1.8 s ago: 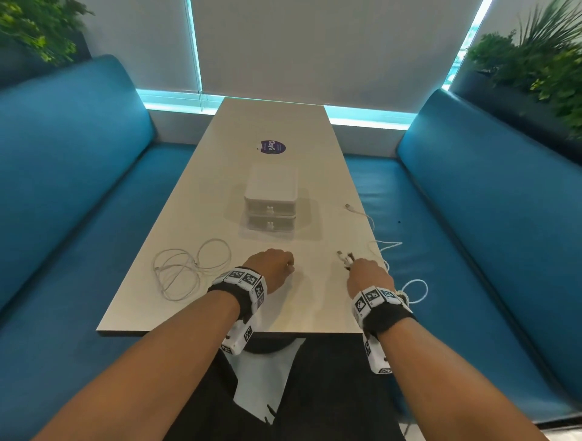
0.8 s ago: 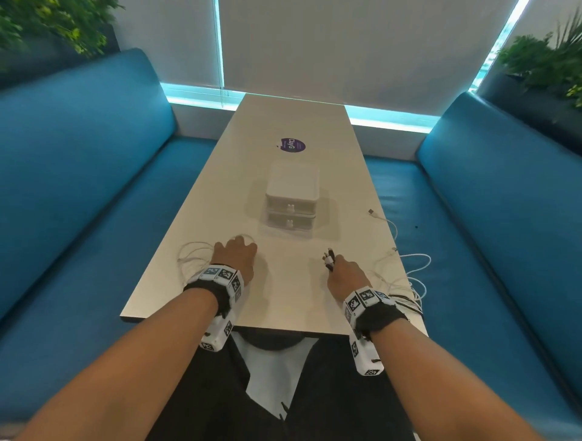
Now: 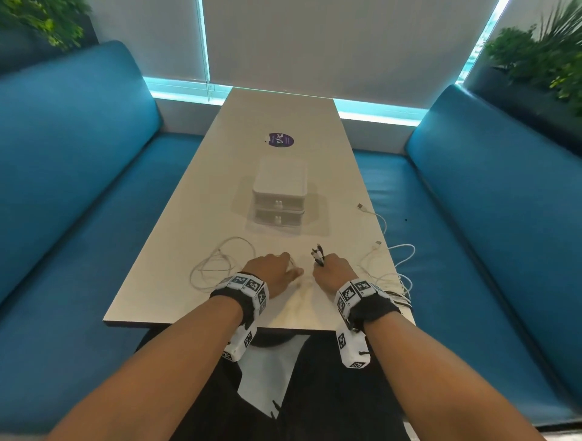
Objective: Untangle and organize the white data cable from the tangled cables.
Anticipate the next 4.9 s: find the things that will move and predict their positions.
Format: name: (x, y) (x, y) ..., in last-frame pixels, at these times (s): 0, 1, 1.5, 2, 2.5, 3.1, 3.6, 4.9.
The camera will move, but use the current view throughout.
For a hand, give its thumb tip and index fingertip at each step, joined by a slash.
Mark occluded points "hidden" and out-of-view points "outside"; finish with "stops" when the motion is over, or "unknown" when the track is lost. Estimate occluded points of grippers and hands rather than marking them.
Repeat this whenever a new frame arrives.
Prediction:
white data cable: (222, 261) (231, 252) (229, 251) (223, 273) (299, 258) (305, 259) (297, 250) (302, 248)
bundle of black and white cables: (389, 286) (388, 279) (386, 273) (388, 277) (388, 275) (389, 278) (397, 278) (390, 281)
left hand: (299, 271)/(287, 264) (293, 265)/(289, 269) (293, 261)/(285, 266) (295, 260)/(294, 264) (291, 256)/(286, 255) (291, 257)/(284, 259) (264, 243)/(262, 248) (281, 251)/(273, 257)
right hand: (318, 264)/(324, 269) (323, 239)/(323, 250) (312, 258)/(315, 260) (316, 257)/(311, 257) (306, 260)/(303, 269) (317, 251)/(317, 253) (334, 258)/(333, 258) (331, 256)/(329, 255)

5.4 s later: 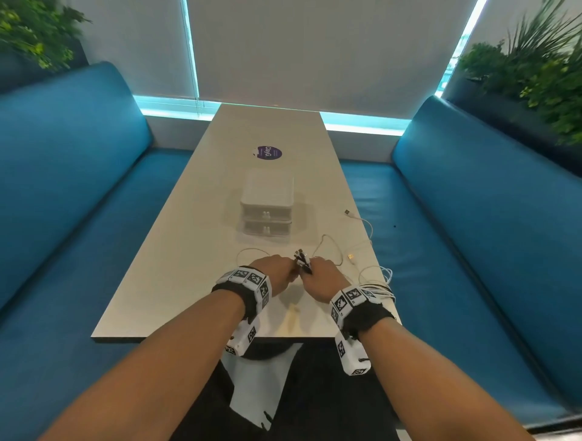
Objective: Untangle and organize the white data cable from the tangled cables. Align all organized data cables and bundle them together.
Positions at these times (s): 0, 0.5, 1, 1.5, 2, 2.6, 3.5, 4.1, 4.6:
white data cable: (320, 244) (295, 273) (294, 270) (312, 234) (323, 233) (324, 242) hidden hidden hidden
bundle of black and white cables: (375, 287) (377, 288) (383, 288) (378, 288) (373, 287) (371, 289) (344, 273) (329, 273) (272, 258)
left hand: (289, 272)/(286, 281) (288, 268)/(281, 275) (265, 265)/(261, 274) (283, 272)/(276, 279) (274, 257)/(281, 249) (290, 247)/(285, 256) (255, 226)/(251, 241) (259, 232)/(253, 266) (238, 216)/(237, 230)
right hand: (305, 268)/(307, 273) (302, 266)/(303, 269) (328, 269)/(327, 269) (311, 277)/(312, 277) (307, 266)/(306, 264) (278, 280)/(289, 262) (275, 261)/(281, 268) (260, 257)/(261, 258) (263, 265)/(272, 263)

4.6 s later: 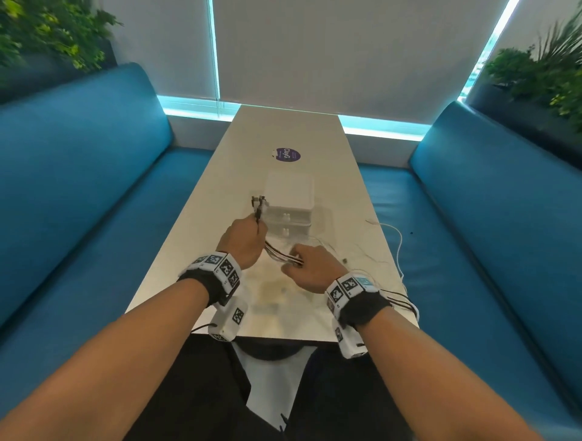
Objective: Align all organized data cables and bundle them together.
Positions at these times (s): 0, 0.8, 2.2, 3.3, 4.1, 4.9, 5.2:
bundle of black and white cables: (293, 260) (284, 264) (291, 275) (296, 281) (286, 276) (308, 286) (312, 283)
left hand: (261, 217)/(259, 231) (189, 201)/(196, 212) (158, 190)/(162, 201) (173, 184)/(179, 194) (179, 181)/(185, 192) (195, 188)/(201, 198) (200, 184)/(205, 194)
right hand: (284, 266)/(292, 265) (318, 292)/(326, 281) (378, 292)/(407, 296) (415, 295)/(413, 297) (366, 268)/(363, 267) (412, 309)/(420, 314) (414, 300)/(433, 283)

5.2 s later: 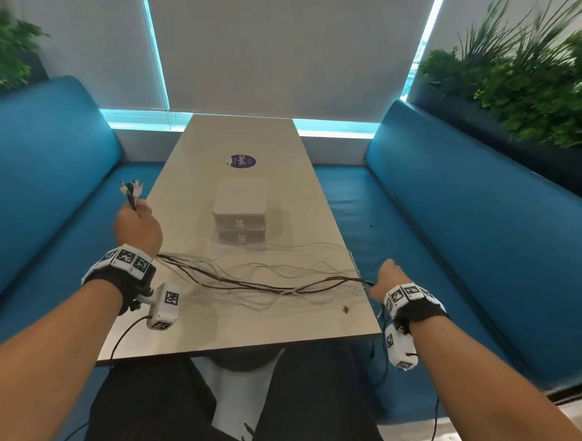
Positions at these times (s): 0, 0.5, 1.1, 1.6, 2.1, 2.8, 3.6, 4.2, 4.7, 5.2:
bundle of black and white cables: (268, 286) (255, 285) (268, 287) (249, 281) (240, 242) (253, 250) (257, 258) (267, 267) stops
left hand: (138, 199)/(146, 209) (126, 204)/(136, 215) (129, 191)/(143, 202) (186, 180)/(196, 195) (128, 142)/(143, 159) (75, 176)/(98, 191) (81, 179)/(101, 196) (90, 182)/(109, 199) (82, 183)/(100, 201) (83, 185)/(98, 198)
right hand: (369, 290)/(384, 271) (344, 274)/(340, 275) (384, 296)/(383, 290) (242, 270)/(249, 231) (266, 264)/(270, 268) (353, 271)/(365, 276) (370, 286)/(385, 292) (392, 301)/(395, 303) (392, 303)/(397, 302) (390, 296)/(393, 295)

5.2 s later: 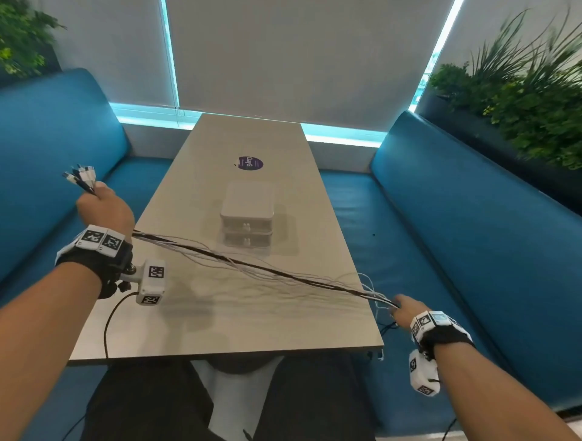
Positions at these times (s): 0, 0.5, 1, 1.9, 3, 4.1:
bundle of black and white cables: (271, 271) (274, 274) (276, 281) (276, 285) (281, 290) (243, 242)
left hand: (95, 181)/(108, 195) (96, 182)/(110, 197) (106, 187)/(118, 198) (128, 179)/(141, 193) (145, 181)/(158, 193) (143, 152)/(159, 173)
right hand: (393, 309)/(396, 307) (401, 308)/(399, 302) (404, 314)/(396, 278) (384, 290)/(400, 304) (394, 295)/(398, 293) (248, 256)/(263, 269)

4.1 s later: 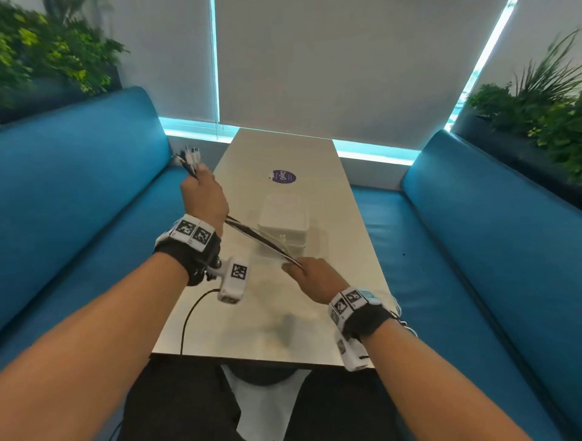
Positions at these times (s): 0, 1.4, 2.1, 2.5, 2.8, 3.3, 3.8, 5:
bundle of black and white cables: (282, 252) (277, 280) (262, 257) (269, 257) (266, 263) (279, 254) (283, 267) (284, 267)
left hand: (200, 164)/(211, 183) (235, 190)/(243, 207) (214, 204)/(224, 214) (227, 213)/(229, 223) (233, 208)/(233, 227) (287, 257)/(274, 271) (276, 276)/(262, 282) (275, 272)/(253, 274)
right hand: (285, 266)/(298, 280) (250, 257)/(254, 255) (268, 263)/(279, 275) (285, 262)/(289, 274) (281, 264)/(292, 277) (285, 262)/(287, 268) (286, 270)/(291, 276) (286, 268)/(296, 277)

